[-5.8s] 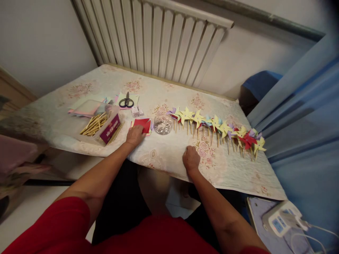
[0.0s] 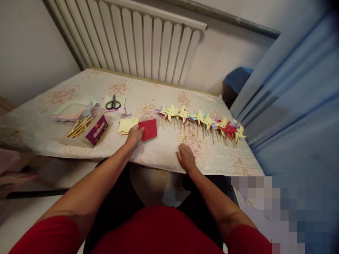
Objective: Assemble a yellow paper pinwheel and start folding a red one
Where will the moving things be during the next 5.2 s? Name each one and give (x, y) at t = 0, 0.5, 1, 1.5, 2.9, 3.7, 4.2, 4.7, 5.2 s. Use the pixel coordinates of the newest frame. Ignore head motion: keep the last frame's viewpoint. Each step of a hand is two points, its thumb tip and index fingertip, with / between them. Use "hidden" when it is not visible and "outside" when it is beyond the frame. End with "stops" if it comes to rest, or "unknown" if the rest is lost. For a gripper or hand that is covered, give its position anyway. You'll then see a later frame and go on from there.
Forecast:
red paper square: (148, 130) (160, 140) (161, 142) (163, 146) stops
left hand: (145, 127)/(147, 126) (160, 144)/(164, 143) (163, 148)/(165, 148) (167, 152)/(167, 152) (168, 159)/(169, 152) (163, 169)/(166, 159) (167, 148)/(171, 140) (165, 148)/(165, 140) (163, 149)/(162, 141)
right hand: (178, 152)/(178, 146) (179, 151)/(178, 147) (180, 151)/(178, 147) (180, 151)/(178, 147) (167, 153)/(166, 144) (169, 151)/(167, 144) (169, 152)/(166, 143) (168, 152)/(166, 144) (161, 153)/(162, 142)

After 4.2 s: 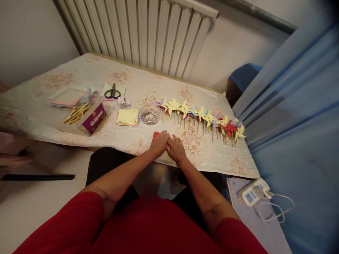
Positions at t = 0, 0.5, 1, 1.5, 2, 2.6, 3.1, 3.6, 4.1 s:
left hand: (165, 142)/(169, 135) (163, 143)/(163, 134) stops
right hand: (167, 146)/(164, 138) (166, 146)/(164, 139) (159, 147)/(160, 136) (160, 149)/(164, 137) (169, 147)/(173, 138) (167, 143)/(169, 135) (164, 145)/(165, 136) (173, 140)/(171, 136) (174, 147)/(168, 145)

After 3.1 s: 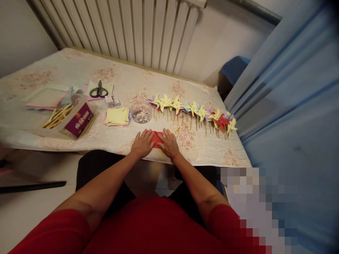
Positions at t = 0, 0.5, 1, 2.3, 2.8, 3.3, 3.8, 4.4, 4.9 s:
right hand: (157, 144)/(158, 134) (166, 138)/(165, 133) (168, 145)/(162, 143) (165, 141)/(158, 137) (171, 144)/(163, 143) (169, 147)/(161, 145) (170, 147)/(163, 144) (170, 147)/(163, 146) (168, 147)/(161, 142)

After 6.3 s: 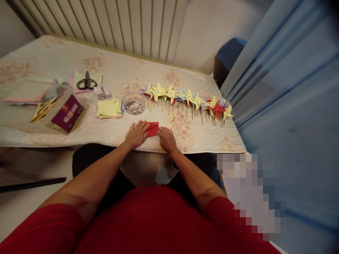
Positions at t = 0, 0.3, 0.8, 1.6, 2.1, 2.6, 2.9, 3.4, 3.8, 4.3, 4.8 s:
right hand: (161, 136)/(154, 133) (161, 136)/(154, 133) (161, 136)/(154, 132) (162, 135)/(156, 132) (163, 135)/(158, 125) (162, 136)/(155, 133) (163, 136)/(155, 134) (165, 128)/(159, 124) (161, 127)/(154, 124) (158, 128)/(153, 126) (162, 128)/(158, 121)

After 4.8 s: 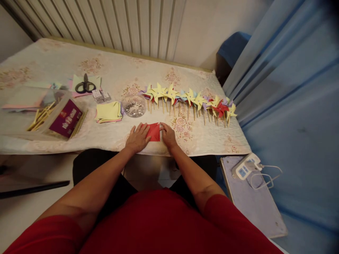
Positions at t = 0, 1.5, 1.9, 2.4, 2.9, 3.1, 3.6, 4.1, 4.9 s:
right hand: (164, 130)/(159, 123) (157, 138)/(152, 130) (159, 137)/(154, 127) (159, 137)/(155, 126) (161, 137)/(156, 132) (161, 136)/(156, 134) (162, 136)/(156, 133) (162, 136)/(156, 133) (161, 135)/(157, 137)

